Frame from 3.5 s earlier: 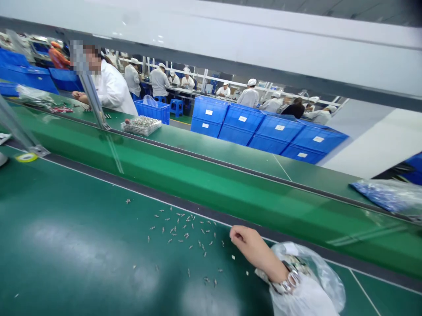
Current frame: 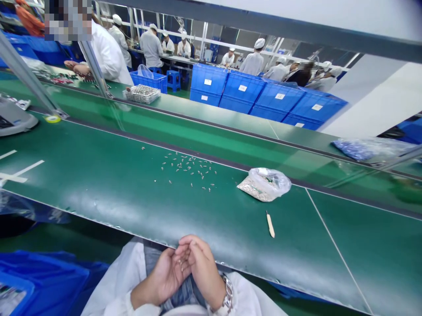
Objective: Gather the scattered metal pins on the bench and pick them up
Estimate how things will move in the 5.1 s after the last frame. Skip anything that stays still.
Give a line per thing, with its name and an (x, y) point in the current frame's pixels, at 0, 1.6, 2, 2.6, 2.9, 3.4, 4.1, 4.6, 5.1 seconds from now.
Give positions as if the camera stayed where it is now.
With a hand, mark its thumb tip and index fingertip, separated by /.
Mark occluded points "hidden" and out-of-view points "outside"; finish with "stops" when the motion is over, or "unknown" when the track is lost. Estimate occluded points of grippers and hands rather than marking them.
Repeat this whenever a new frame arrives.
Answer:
small metal pins: (187, 168) (187, 168) (187, 168) (187, 168) (179, 163) (180, 163) (182, 174) stops
left hand: (183, 248)/(182, 250) (217, 225)/(220, 235) (149, 199)/(154, 208) (143, 148)/(139, 145) (169, 152)/(169, 150) (178, 152)/(182, 154) (160, 159)/(164, 158) (152, 162)/(153, 160) (152, 174)/(155, 171)
right hand: (190, 238)/(180, 243) (228, 216)/(225, 207) (210, 160)/(212, 158) (204, 156)/(203, 155) (190, 158)/(186, 156) (185, 156)/(181, 152) (202, 163)/(199, 163) (198, 164)/(196, 162) (199, 177)/(196, 173)

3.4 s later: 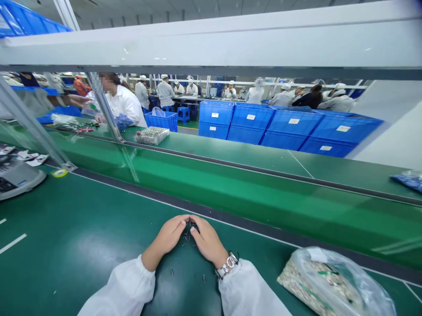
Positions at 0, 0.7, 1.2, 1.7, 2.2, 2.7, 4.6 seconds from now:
small metal pins: (188, 233) (190, 253) stops
left hand: (184, 220)/(190, 216) (160, 232)/(167, 223) (148, 244)/(153, 230) (146, 266)/(153, 250) (158, 273)/(165, 264) (162, 274)/(169, 264) (188, 283)/(189, 283)
right hand: (193, 226)/(189, 217) (218, 245)/(213, 232) (213, 249)/(209, 233) (216, 276)/(211, 257) (212, 282)/(198, 269) (219, 286)/(209, 276) outside

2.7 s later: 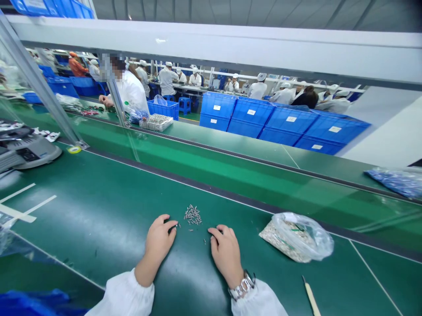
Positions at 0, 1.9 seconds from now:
left hand: (172, 227)/(177, 223) (195, 227)/(195, 229)
right hand: (216, 235)/(208, 230) (286, 264)/(276, 265)

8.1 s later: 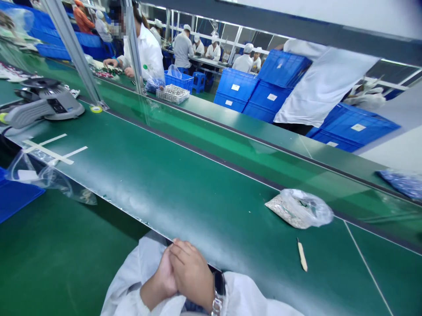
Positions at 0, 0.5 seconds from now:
right hand: (172, 264)/(168, 255) (187, 280)/(174, 277)

